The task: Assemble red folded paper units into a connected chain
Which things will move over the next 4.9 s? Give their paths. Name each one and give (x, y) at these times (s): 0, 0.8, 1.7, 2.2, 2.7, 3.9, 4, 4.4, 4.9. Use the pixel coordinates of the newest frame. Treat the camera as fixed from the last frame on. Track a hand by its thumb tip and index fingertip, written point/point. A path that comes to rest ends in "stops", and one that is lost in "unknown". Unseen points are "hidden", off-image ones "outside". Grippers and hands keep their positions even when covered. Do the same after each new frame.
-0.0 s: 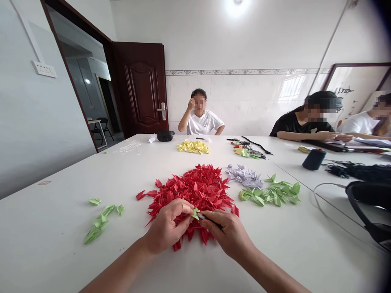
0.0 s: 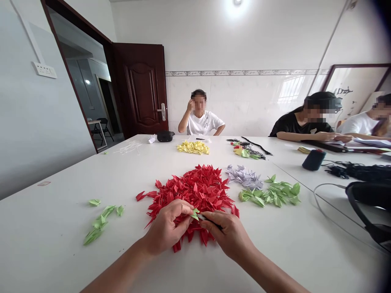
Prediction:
black thread snips: (208, 220) (213, 220) (220, 214) (265, 189) (270, 191) (265, 191) stops
green folded paper unit: (195, 214) (195, 215) (205, 210) hidden hidden hidden hidden hidden hidden
left hand: (189, 217)/(193, 217) (190, 218)/(194, 216) (186, 214)/(191, 210) (117, 203)/(116, 198) (125, 207)/(122, 203) (128, 202)/(134, 194) (127, 202)/(134, 194) (122, 204)/(131, 190) (125, 199)/(127, 187)
right hand: (204, 221)/(199, 223) (202, 223)/(201, 213) (213, 215)/(212, 214) (259, 189)/(261, 194) (263, 188)/(266, 189) (257, 189)/(259, 193) stops

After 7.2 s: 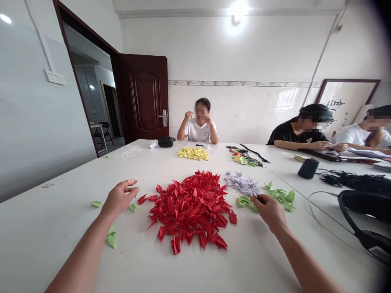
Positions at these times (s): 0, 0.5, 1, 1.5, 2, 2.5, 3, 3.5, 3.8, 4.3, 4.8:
black thread snips: (260, 199) (260, 199) (258, 198) (255, 199) (253, 200) (251, 201) (250, 201) (248, 201) (248, 202) (226, 204) (210, 226)
green folded paper unit: (131, 189) (135, 188) (145, 190) (150, 190) (153, 191) (153, 191) (153, 192) (153, 191) (157, 191) (177, 198) (195, 219)
left hand: (139, 188)/(137, 183) (142, 188)/(140, 182) (150, 191)/(150, 184) (154, 192)/(154, 185) (157, 193)/(157, 187) (157, 193)/(156, 187) (157, 193)/(157, 187) (159, 192)/(158, 187) (161, 193)/(161, 187) (173, 199)/(173, 188) (191, 216)/(191, 202)
right hand: (251, 196)/(253, 201) (251, 197)/(252, 201) (250, 196)/(250, 200) (248, 196)/(248, 200) (247, 197)/(246, 199) (244, 198)/(244, 201) (243, 199)/(242, 202) (242, 200)/(241, 202) (241, 200)/(239, 201) (218, 203)/(218, 204) (201, 230)/(198, 217)

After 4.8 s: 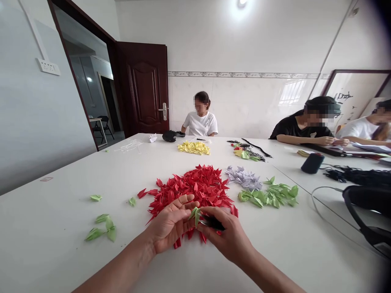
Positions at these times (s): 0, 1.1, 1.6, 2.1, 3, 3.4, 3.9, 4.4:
black thread snips: (211, 221) (210, 218) (208, 220) (207, 220) (211, 221) (212, 223) (265, 191) (268, 192)
left hand: (191, 211)/(192, 197) (188, 203)/(187, 199) (194, 209)/(191, 208) (195, 210)/(192, 208) (193, 207)/(191, 207) (198, 213)/(195, 218) (155, 183)/(155, 181) (139, 198)/(141, 186)
right hand: (201, 226)/(198, 212) (206, 220)/(201, 214) (205, 221)/(203, 222) (205, 220)/(205, 227) (204, 220)/(202, 219) (203, 224)/(200, 222) (254, 187)/(255, 193) (258, 187)/(259, 192)

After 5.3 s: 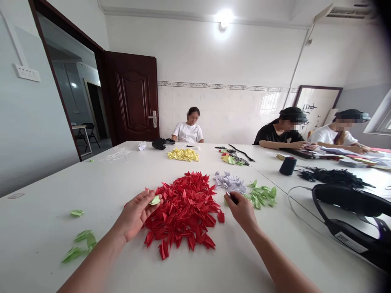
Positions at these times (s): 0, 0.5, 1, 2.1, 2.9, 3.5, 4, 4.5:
black thread snips: (233, 198) (204, 217) (197, 230) (195, 222) (195, 226) (196, 229) stops
green folded paper unit: (155, 200) (168, 209) (176, 214) (181, 216) (182, 220) stops
left hand: (154, 194)/(155, 193) (167, 203)/(167, 203) (175, 211)/(173, 213) (178, 216)/(179, 213) (179, 219)/(181, 216) stops
right hand: (226, 195)/(226, 197) (195, 217)/(193, 213) (186, 233)/(181, 222) (190, 220)/(197, 239) (188, 228)/(186, 239) (189, 232)/(188, 242) (189, 231)/(189, 241) (190, 231)/(196, 244)

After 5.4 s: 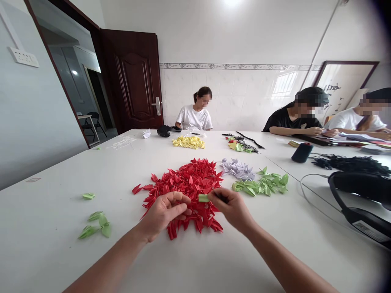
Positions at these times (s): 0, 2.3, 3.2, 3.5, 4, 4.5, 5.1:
black thread snips: (221, 198) (257, 180) (203, 215) stops
green folded paper unit: (88, 196) hidden (182, 200) (185, 206) (185, 202) (187, 204) (185, 200)
right hand: (210, 194)/(213, 201) (249, 177)/(247, 183) (194, 214)/(187, 210) (193, 215)/(187, 216) stops

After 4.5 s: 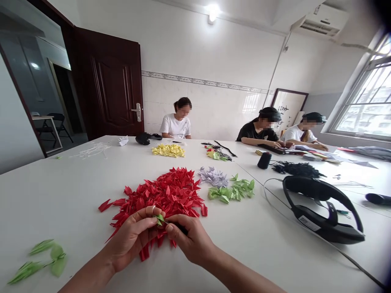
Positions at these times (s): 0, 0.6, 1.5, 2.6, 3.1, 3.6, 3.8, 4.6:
black thread snips: (177, 226) (177, 227) (178, 224) (177, 224) (178, 225) (180, 221) (181, 225) (227, 191)
green folded paper unit: (160, 220) (159, 215) (160, 216) (164, 220) (165, 221) (156, 212) (167, 222) hidden
left hand: (159, 219)/(159, 212) (158, 217)/(160, 209) (159, 218)/(161, 212) (163, 221)/(166, 215) (163, 223)/(167, 217) (156, 211)/(156, 205) (164, 221)/(165, 217) (85, 209)/(82, 202)
right hand: (168, 227)/(162, 228) (168, 227)/(163, 231) (169, 224)/(164, 230) (168, 224)/(171, 240) (168, 227)/(170, 242) (170, 225)/(169, 228) (168, 230)/(168, 222) (220, 189)/(221, 192)

